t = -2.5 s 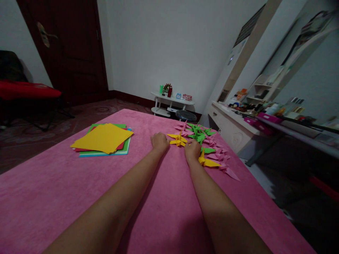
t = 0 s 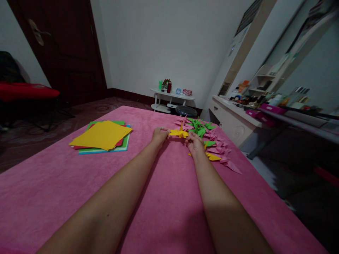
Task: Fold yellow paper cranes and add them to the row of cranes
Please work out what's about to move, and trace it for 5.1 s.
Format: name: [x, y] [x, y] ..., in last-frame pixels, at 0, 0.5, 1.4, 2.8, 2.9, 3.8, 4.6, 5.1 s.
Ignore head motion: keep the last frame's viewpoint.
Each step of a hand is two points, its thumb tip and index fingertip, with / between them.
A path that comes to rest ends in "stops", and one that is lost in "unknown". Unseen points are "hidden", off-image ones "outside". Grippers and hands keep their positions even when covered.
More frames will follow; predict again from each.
yellow paper sheet: [102, 135] [102, 135] [102, 135] [107, 134] [107, 134] [135, 149] [171, 171] [172, 188]
left hand: [170, 132]/[170, 131] [167, 136]/[165, 136] [143, 137]/[147, 134] unknown

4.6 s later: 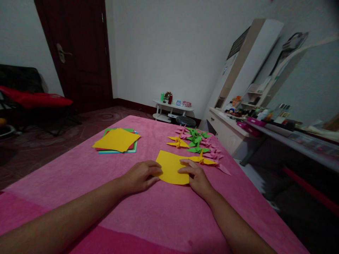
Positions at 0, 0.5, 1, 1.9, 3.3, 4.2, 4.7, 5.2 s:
yellow paper sheet: [173, 168] [174, 177] [174, 179] [173, 176] [174, 170] stops
left hand: [159, 179]/[165, 173] [158, 191]/[168, 187] [161, 185]/[156, 188] [160, 173]/[157, 168] [160, 163]/[159, 166] [159, 162]/[158, 163] stops
right hand: [186, 175]/[178, 173] [189, 184]/[188, 186] [189, 185]/[192, 191] [186, 177]/[189, 179] [190, 169]/[192, 172] stops

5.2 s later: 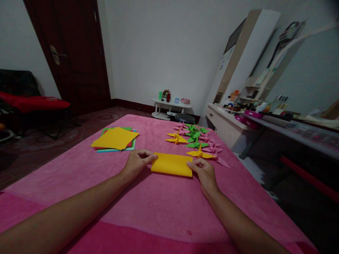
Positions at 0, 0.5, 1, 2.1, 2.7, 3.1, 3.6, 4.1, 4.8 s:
left hand: [157, 157]/[155, 159] [157, 157]/[152, 153] [161, 158]/[163, 158] [170, 168]/[163, 162] [162, 165]/[164, 162] [160, 166]/[164, 162] [167, 167]/[169, 164] [160, 188]/[162, 163] [159, 161]/[159, 151]
right hand: [189, 161]/[192, 165] [184, 161]/[189, 158] [184, 165]/[186, 160] [185, 162]/[185, 158] [147, 186]/[160, 164] [145, 189]/[160, 166] [170, 190]/[180, 169] [170, 189]/[180, 170] [177, 164]/[179, 161]

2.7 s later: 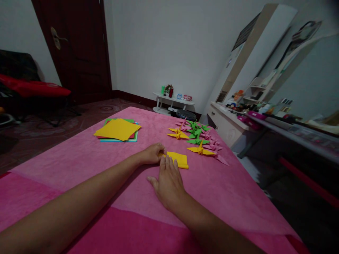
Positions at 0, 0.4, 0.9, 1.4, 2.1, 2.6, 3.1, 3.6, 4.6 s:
yellow paper sheet: [176, 159] [176, 160] [174, 161] [171, 160] [169, 156] [169, 152] [171, 146] [172, 145] [165, 154]
left hand: [163, 159]/[166, 156] [161, 159]/[166, 155] [168, 161]/[170, 158] [162, 179]/[164, 156] [161, 154]/[161, 145] [160, 147]/[159, 146] [154, 146]/[158, 146] [154, 147]/[159, 145] [168, 148]/[169, 139]
right hand: [149, 177]/[162, 157] [147, 179]/[162, 159] [171, 181]/[181, 163] [171, 181]/[181, 164] [179, 158]/[180, 155] [182, 151]/[183, 155] [189, 154]/[184, 151] [190, 152]/[185, 152] [176, 149]/[175, 150]

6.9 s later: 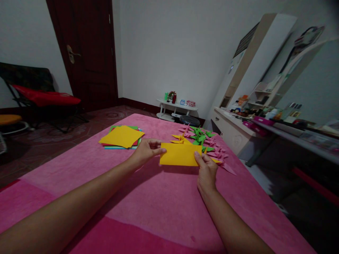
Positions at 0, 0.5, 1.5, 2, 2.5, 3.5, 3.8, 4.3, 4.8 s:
yellow paper sheet: [180, 155] [181, 155] [170, 164] [167, 168] [170, 169] [167, 168] [175, 169] [170, 167] [159, 162]
left hand: [168, 151]/[165, 149] [169, 158]/[167, 138] [159, 153]/[152, 160] [157, 155]/[152, 157] [163, 159]/[163, 159] [153, 170]/[160, 157] [156, 168]/[159, 162] [156, 170]/[160, 158] [187, 184]/[191, 174]
right hand: [197, 153]/[194, 155] [197, 154]/[194, 157] [185, 162]/[189, 170] [183, 170]/[183, 174] [183, 170]/[183, 173] [182, 170]/[184, 171] [143, 180]/[155, 155] [141, 196]/[162, 169] [169, 197]/[174, 176]

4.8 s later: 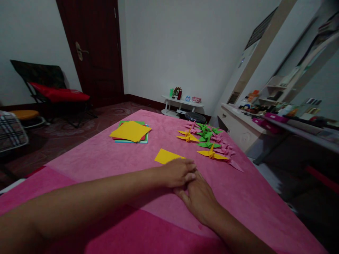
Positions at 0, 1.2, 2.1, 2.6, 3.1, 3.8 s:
yellow paper sheet: [167, 157] [181, 147] [177, 152] [178, 154] [178, 152] [176, 150]
left hand: [194, 179]/[198, 170] [173, 142]/[169, 133] [166, 166]/[173, 157] [172, 154]/[167, 157] [175, 157]/[168, 156] [173, 147]/[171, 151]
right hand: [177, 189]/[181, 170] [187, 151]/[188, 147] [181, 161]/[178, 161] [181, 154]/[184, 154] [180, 154]/[183, 157] [183, 147]/[184, 152]

